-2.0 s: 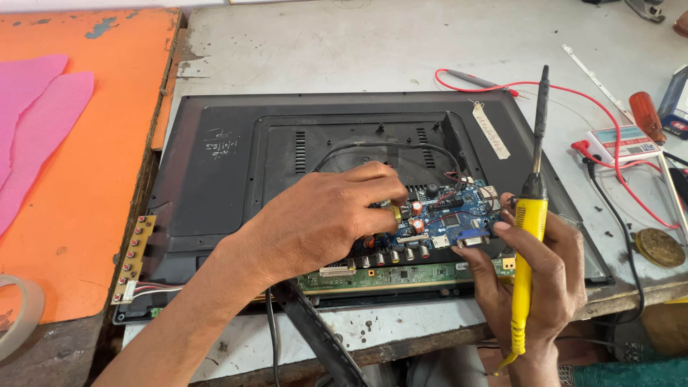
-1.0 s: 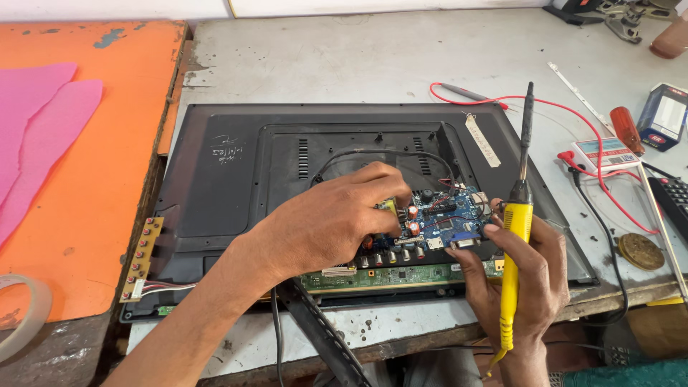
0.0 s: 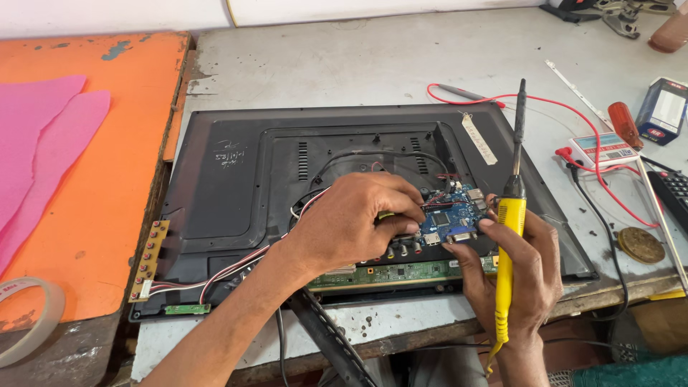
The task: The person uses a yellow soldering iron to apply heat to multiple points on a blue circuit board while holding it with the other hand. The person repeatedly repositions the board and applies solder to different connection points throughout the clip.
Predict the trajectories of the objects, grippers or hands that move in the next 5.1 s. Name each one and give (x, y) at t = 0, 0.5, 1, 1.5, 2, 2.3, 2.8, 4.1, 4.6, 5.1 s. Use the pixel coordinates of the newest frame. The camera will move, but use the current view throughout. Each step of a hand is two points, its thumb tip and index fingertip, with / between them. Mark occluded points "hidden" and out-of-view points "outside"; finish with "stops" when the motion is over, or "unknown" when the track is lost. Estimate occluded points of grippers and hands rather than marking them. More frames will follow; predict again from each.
yellow soldering iron: (512, 213) (507, 209) (507, 207) (510, 201) stops
left hand: (416, 231)/(423, 222) (409, 218)/(418, 213) (409, 222)/(422, 210) (394, 219)/(416, 217) (394, 213)/(419, 214) (396, 214)/(418, 216) (397, 214)/(417, 216) (393, 214)/(413, 219) (390, 214)/(411, 218) (374, 211)/(428, 186)
right hand: (446, 236)/(489, 220) (445, 234)/(487, 218) (443, 232)/(487, 214) (438, 236)/(496, 210) (436, 235)/(489, 207) (437, 237)/(491, 207) (436, 236)/(493, 208) (433, 237)/(490, 208) (434, 237)/(490, 208) (436, 235)/(495, 206)

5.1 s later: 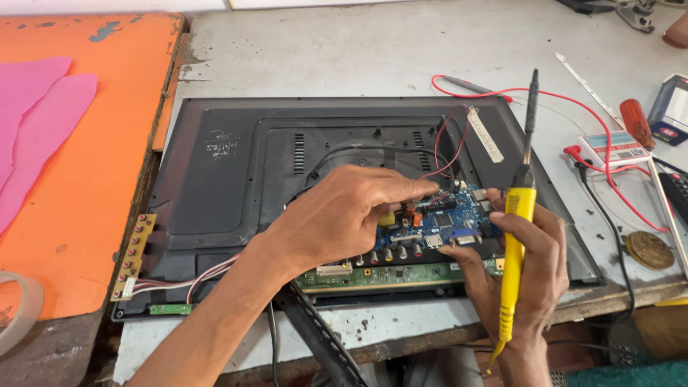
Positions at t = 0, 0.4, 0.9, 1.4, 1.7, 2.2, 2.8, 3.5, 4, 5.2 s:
yellow soldering iron: (520, 204) (520, 199) (524, 193) (523, 197) (523, 195) (526, 194) (526, 193) (529, 195) (593, 263) (501, 305)
blue circuit board: (417, 220) (414, 217) (416, 214) (416, 216) (417, 215) (418, 214) (415, 214) (417, 216) (425, 208) (421, 179)
left hand: (375, 213)/(433, 189) (380, 187)/(381, 169) (389, 215)/(416, 212) (405, 220)/(429, 209) (410, 220)/(413, 210) (400, 273)/(402, 199) (392, 268)/(387, 234) (381, 251)/(411, 207) (387, 228)/(417, 190) (401, 194)/(410, 174)
right hand: (440, 240)/(505, 213) (441, 244)/(506, 215) (444, 239)/(509, 213) (443, 240)/(506, 213) (444, 241)/(507, 213) (449, 237)/(510, 212) (448, 240)/(513, 214) (448, 240)/(516, 215) (591, 306)/(576, 272) (532, 329)/(525, 306)

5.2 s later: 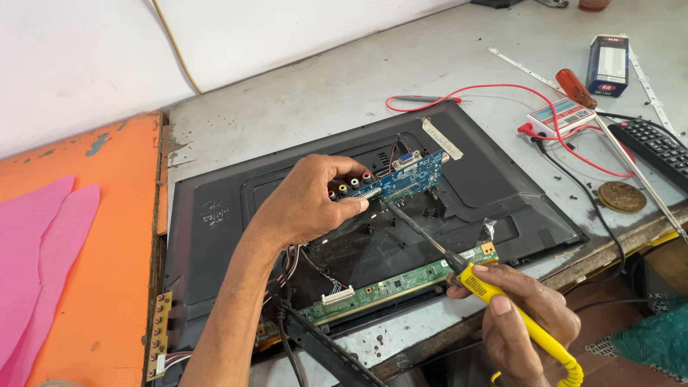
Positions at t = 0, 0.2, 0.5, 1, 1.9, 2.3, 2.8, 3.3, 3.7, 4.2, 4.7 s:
right hand: (508, 294)/(493, 275) (501, 297)/(491, 297) (496, 291)/(487, 292) (507, 293)/(483, 270) (515, 283)/(486, 265) (514, 282)/(485, 267) (514, 284)/(486, 267) (512, 287)/(485, 265) (510, 292)/(484, 263) stops

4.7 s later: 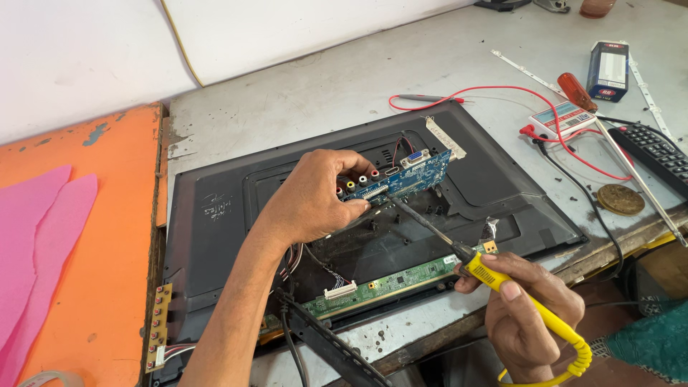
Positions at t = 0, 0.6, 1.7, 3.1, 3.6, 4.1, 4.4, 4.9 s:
yellow soldering iron: (480, 269) (481, 274) (479, 275) (477, 275) (473, 273) (474, 272) (473, 271) (500, 271)
left hand: (363, 208)/(374, 184) (363, 210)/(373, 184) (374, 179)/(379, 184) (368, 159)/(365, 179) (369, 216)/(371, 186) (371, 217)/(368, 185) (370, 214)/(368, 184) (366, 210)/(366, 183)
right hand: (513, 290)/(488, 261) (509, 289)/(498, 294) (498, 290)/(484, 259) (491, 288)/(483, 258) (488, 286)/(479, 254) (490, 287)/(479, 255) (487, 282)/(476, 251) (534, 281)/(514, 250)

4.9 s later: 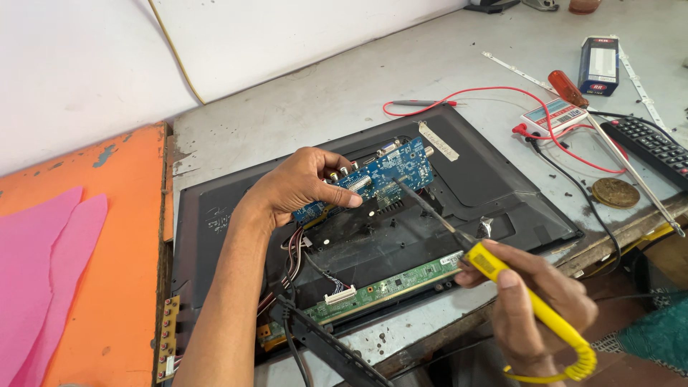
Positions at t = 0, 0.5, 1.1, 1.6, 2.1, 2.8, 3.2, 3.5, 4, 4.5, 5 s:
yellow soldering iron: (483, 259) outside outside (684, 223) (472, 250) (458, 246) (460, 247) (459, 248) (454, 253) stops
right hand: (513, 267)/(496, 239) outside outside (677, 223)/(671, 207) (497, 246)/(479, 225) (480, 254)/(467, 226) (482, 255)/(469, 225) (483, 254)/(469, 226) (476, 256)/(465, 230) stops

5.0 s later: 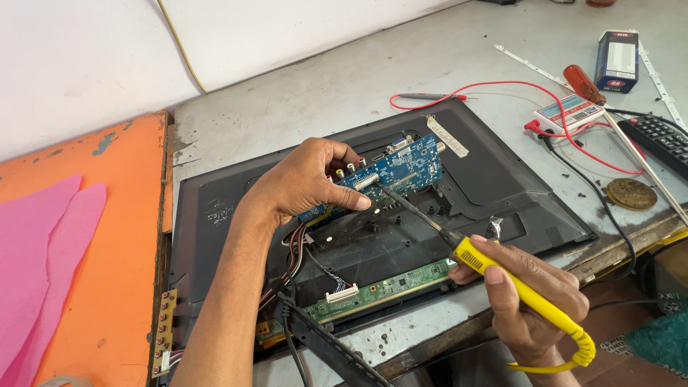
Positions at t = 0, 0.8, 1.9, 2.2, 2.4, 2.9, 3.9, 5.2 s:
yellow soldering iron: (470, 255) (471, 255) (471, 254) (471, 254) (471, 255) (471, 255) (469, 255) (514, 168)
blue circuit board: (371, 180) (371, 180) (371, 179) (371, 179) (371, 178) (371, 179) (370, 179) (407, 215)
left hand: (368, 210)/(364, 178) (367, 210)/(365, 179) (367, 211)/(364, 178) (368, 210)/(365, 177) (368, 210)/(363, 179) (368, 210)/(364, 177) (368, 209)/(364, 176) (378, 251)/(387, 219)
right hand: (494, 258)/(481, 231) (494, 258)/(482, 232) (494, 258)/(482, 233) (493, 257)/(481, 234) (492, 259)/(481, 234) (492, 259)/(481, 233) (492, 259)/(480, 233) (433, 228)/(505, 177)

